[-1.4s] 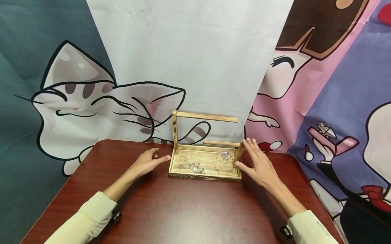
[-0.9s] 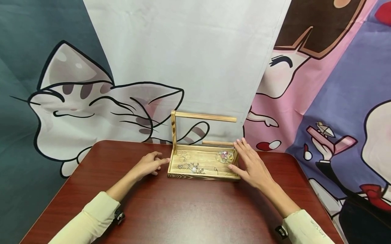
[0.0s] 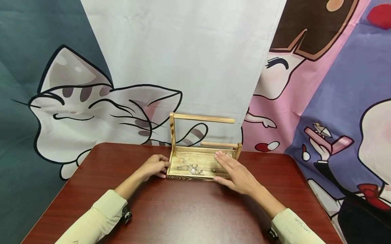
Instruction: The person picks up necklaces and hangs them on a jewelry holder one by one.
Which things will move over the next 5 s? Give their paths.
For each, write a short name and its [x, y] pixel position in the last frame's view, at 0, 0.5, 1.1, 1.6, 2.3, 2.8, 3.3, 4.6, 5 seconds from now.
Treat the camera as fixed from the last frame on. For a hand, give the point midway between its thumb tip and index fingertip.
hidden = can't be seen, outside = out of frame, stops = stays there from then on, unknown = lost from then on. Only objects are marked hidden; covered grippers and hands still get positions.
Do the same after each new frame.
silver chain necklace: [185, 168] [185, 168] [185, 168] [185, 168] [185, 168] [190, 166] stops
right hand: [214, 168] [205, 174] [196, 177] [190, 179] [188, 180] [195, 173] [200, 168] [203, 166] [203, 161]

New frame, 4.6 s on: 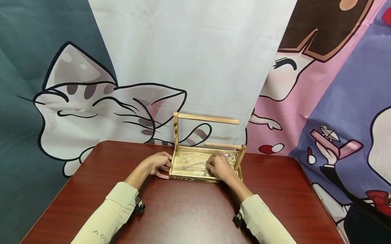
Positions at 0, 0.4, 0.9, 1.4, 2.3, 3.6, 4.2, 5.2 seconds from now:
silver chain necklace: [195, 165] [196, 165] [198, 165] [203, 163] [209, 160] [221, 142] [227, 133] [239, 122]
right hand: [205, 166] [206, 162] [206, 162] [207, 157] [210, 148] [220, 125] [229, 113] [243, 99]

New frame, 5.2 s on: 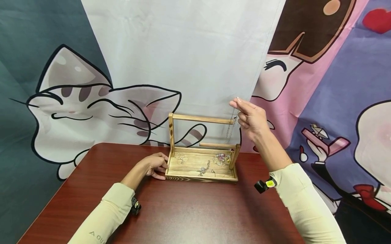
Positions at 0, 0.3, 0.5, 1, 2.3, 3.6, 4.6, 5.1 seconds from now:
silver chain necklace: [232, 122] [234, 124] [235, 126] [230, 129] [207, 133] [191, 135] [181, 134] [178, 133]
right hand: [235, 99] [236, 102] [236, 105] [229, 110] [204, 117] [186, 120] [174, 120] [174, 126]

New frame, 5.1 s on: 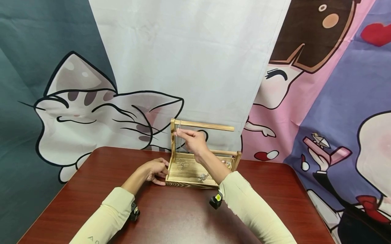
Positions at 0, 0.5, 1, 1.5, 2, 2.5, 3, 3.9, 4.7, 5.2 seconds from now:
right hand: [175, 131] [177, 136] [180, 142] [177, 151] [177, 158] [179, 163] [175, 163] [177, 173] [189, 174] [192, 171]

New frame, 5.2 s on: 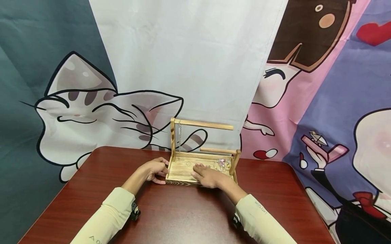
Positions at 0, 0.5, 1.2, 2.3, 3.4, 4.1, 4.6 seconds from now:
right hand: [192, 170] [196, 169] [202, 169] [203, 169] [201, 166] [197, 165] [197, 164]

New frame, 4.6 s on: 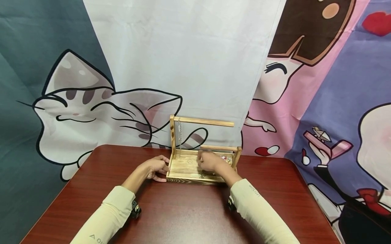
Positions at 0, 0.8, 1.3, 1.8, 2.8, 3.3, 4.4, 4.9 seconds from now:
thin gold necklace: [199, 165] [199, 164] [197, 164] [195, 164] [194, 160] [196, 154] [199, 137] [207, 130]
right hand: [198, 162] [198, 162] [193, 157] [190, 156] [189, 149] [193, 139] [197, 119] [205, 112]

